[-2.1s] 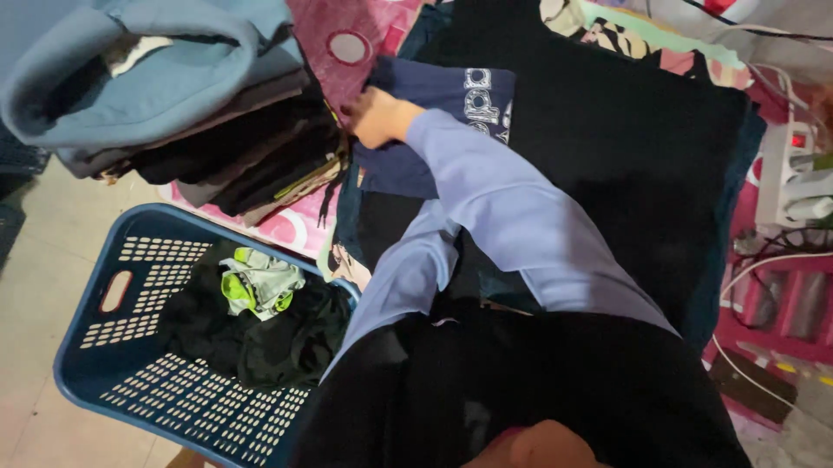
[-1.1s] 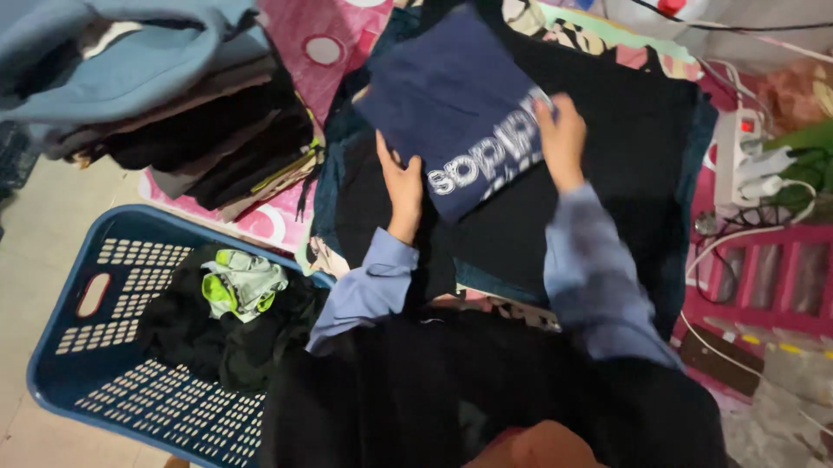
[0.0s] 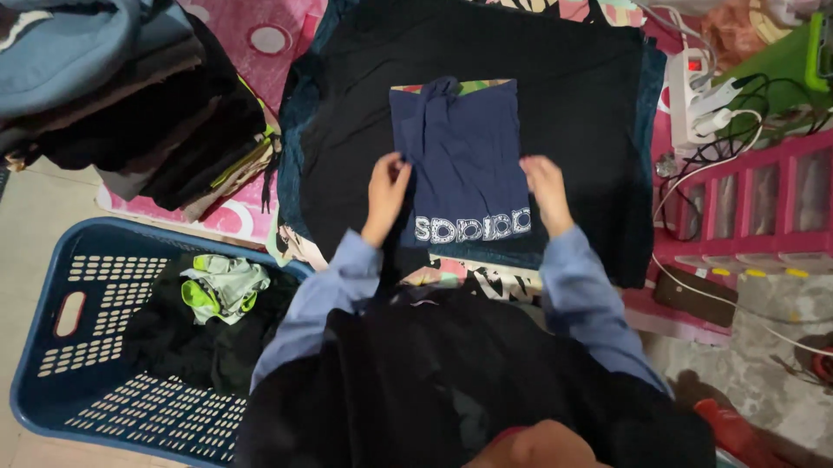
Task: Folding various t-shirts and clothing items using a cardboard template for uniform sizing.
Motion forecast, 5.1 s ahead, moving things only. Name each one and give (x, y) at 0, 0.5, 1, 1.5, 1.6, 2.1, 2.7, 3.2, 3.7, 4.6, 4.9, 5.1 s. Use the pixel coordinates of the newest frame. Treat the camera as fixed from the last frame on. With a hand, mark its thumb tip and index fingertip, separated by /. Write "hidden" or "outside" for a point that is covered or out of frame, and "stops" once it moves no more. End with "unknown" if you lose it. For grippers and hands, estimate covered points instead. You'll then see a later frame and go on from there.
left hand: (410, 168)/(399, 155) (422, 134)/(436, 136) (420, 129)/(430, 127) (396, 113)/(404, 122) (386, 116)/(394, 119) (408, 117)/(413, 98) (401, 96)/(404, 91) (427, 89)/(430, 75) (397, 97)/(402, 85) (401, 83)/(388, 69) (396, 73)/(396, 54) (394, 85)/(399, 54)
right hand: (526, 162)/(522, 164) (520, 123)/(492, 127) (522, 123)/(506, 114) (532, 100)/(514, 99) (539, 98)/(519, 98) (522, 107)/(516, 93) (516, 86)/(514, 79) (532, 78)/(523, 72) (496, 99)/(500, 78) (524, 88)/(536, 93) (515, 86)/(522, 97) (532, 78)/(527, 87)

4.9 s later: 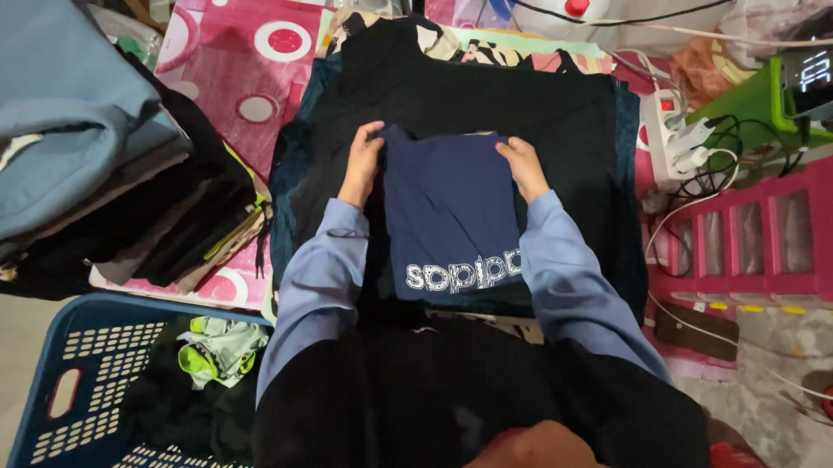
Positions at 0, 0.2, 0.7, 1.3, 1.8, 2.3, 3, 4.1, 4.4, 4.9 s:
navy Adidas t-shirt folded around a cardboard template: (452, 213) (452, 214) (451, 217) (453, 213) (450, 197) (452, 195) (458, 195) stops
left hand: (385, 140)/(383, 123) (383, 151)/(386, 124) (369, 143)/(371, 149) (394, 154)/(407, 155) (396, 130)/(392, 110) (396, 124)/(392, 100) (387, 126)/(386, 122) (380, 114)/(372, 106) (423, 122)/(415, 131) (444, 112)/(440, 105)
right hand: (496, 143)/(503, 153) (511, 135)/(507, 143) (502, 143)/(504, 139) (504, 155)/(489, 160) (518, 101)/(503, 100) (406, 138)/(404, 115) (437, 122)/(440, 112) (434, 102)/(427, 81) (442, 88)/(439, 72) (455, 87)/(452, 76)

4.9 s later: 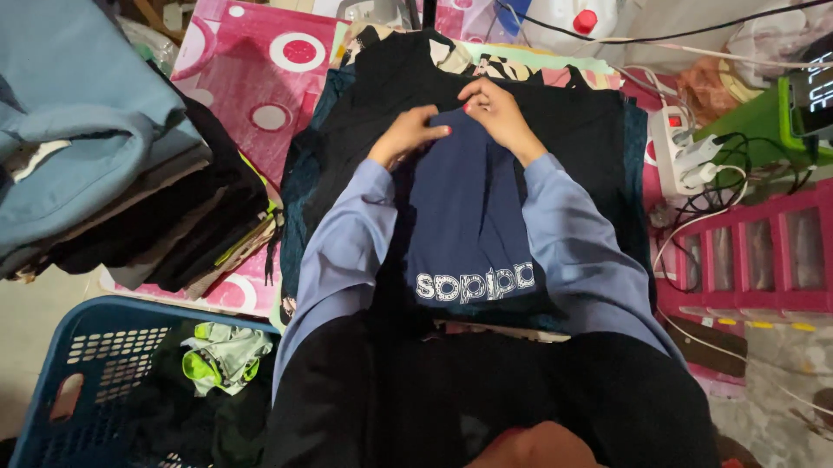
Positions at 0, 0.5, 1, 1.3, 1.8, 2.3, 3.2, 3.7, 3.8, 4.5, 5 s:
navy Adidas t-shirt folded around a cardboard template: (469, 213) (464, 213) (459, 217) (460, 223) (458, 233) (463, 240) (459, 231) (460, 230) (460, 229) (467, 198) (443, 181)
left hand: (453, 132)/(449, 125) (396, 131)/(384, 126) (402, 180)/(389, 156) (395, 183)/(405, 159) (396, 198)/(422, 166) (415, 183)/(427, 170) (385, 162)/(390, 159) (387, 172)/(389, 159) (392, 172)/(393, 162) (398, 139)/(388, 127) (390, 250)/(395, 242)
right hand: (464, 109)/(462, 98) (517, 147)/(520, 147) (507, 153)/(512, 156) (511, 169)/(507, 139) (505, 153)/(481, 140) (483, 160)/(472, 149) (519, 145)/(505, 152) (506, 148)/(509, 143) (506, 150)/(514, 149) (528, 125)/(537, 132) (525, 233)/(517, 228)

